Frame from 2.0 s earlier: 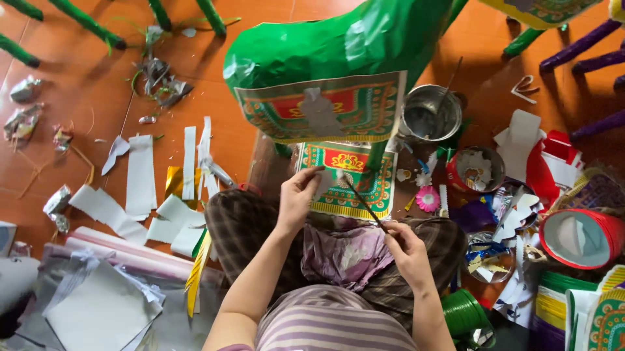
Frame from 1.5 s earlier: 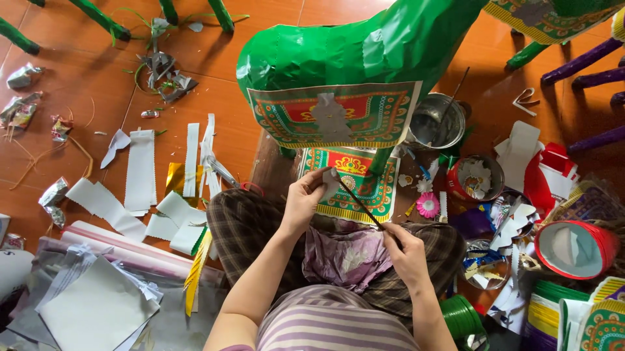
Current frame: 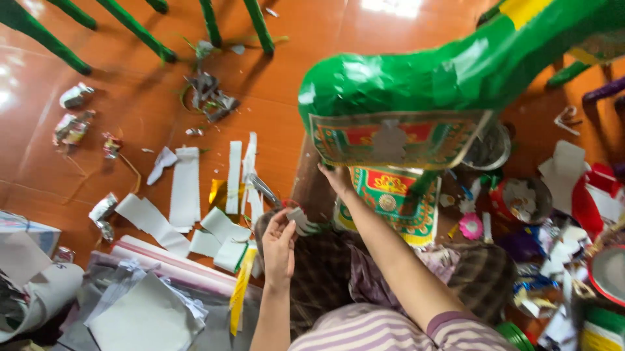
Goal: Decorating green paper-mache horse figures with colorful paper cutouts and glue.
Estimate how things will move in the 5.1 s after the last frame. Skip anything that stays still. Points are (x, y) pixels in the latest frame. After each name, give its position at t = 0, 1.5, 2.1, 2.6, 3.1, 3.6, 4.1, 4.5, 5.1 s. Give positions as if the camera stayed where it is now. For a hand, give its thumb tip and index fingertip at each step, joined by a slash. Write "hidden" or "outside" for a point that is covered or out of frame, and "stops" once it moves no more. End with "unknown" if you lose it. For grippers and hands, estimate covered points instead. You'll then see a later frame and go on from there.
green paper-mache horse: (405, 107) (531, 133) (518, 140) (529, 137) (503, 136) (520, 134) (519, 142) (487, 144) (390, 144)
left hand: (295, 223)/(289, 208) (510, 176)/(518, 146) (474, 177)/(489, 153) (489, 177)/(513, 153) (413, 182)/(430, 162) (476, 180)/(497, 157) (429, 166)/(445, 144) (399, 239)/(396, 200) (355, 213)/(346, 205)
right hand: (315, 161)/(325, 157) (426, 234)/(424, 215) (434, 232)/(429, 214) (433, 233)/(432, 216) (414, 227)/(409, 218) (430, 229)/(427, 216) (428, 229)/(424, 212) (396, 226)/(391, 221) (435, 203)/(454, 187)

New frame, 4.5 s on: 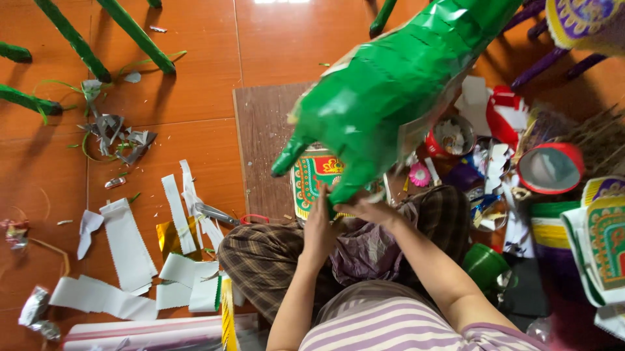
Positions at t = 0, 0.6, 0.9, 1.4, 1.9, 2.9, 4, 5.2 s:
green paper-mache horse: (381, 102) (316, 120) (294, 111) (284, 106) (299, 97) stops
white-backed decorative paper cutout: hidden hidden hidden hidden hidden hidden (445, 300) (299, 194)
left hand: (341, 218)/(324, 183) (295, 205)/(284, 201) (280, 180)/(270, 179) (275, 180)/(263, 182) (271, 189)/(264, 183) (267, 194)/(268, 190) (315, 222)/(317, 216) (298, 218)/(296, 213)
right hand: (333, 208)/(328, 203) (364, 164)/(375, 141) (361, 151)/(366, 134) (361, 151)/(369, 133) (460, 191)/(463, 189) (506, 258)/(503, 258) (445, 296)/(445, 306) (405, 118)/(397, 116)

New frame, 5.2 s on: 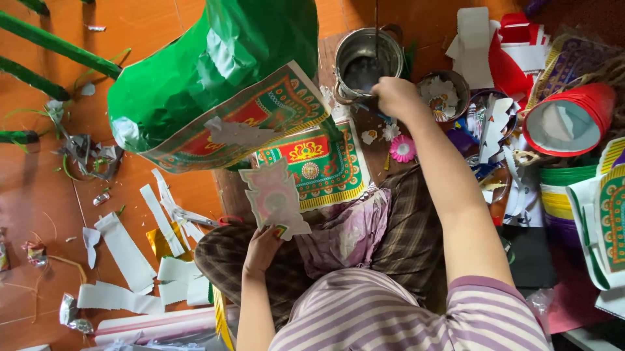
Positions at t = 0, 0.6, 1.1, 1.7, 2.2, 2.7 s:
thin dark glue brush: (363, 97) (345, 223) (263, 198) (293, 240) (311, 223) (302, 196)
white-backed decorative paper cutout: (274, 198) (285, 186) (289, 186) (288, 179) (295, 181) (298, 177)
left hand: (273, 224)/(274, 217) (291, 199)/(289, 201) (296, 208)/(294, 203) (279, 196)/(285, 195) (286, 195)/(290, 200) (291, 197)/(297, 194)
right hand: (384, 100)/(375, 99) (371, 215)/(364, 210) (304, 207)/(293, 197) (328, 245)/(321, 239) (343, 224)/(334, 212) (339, 210)/(324, 198)

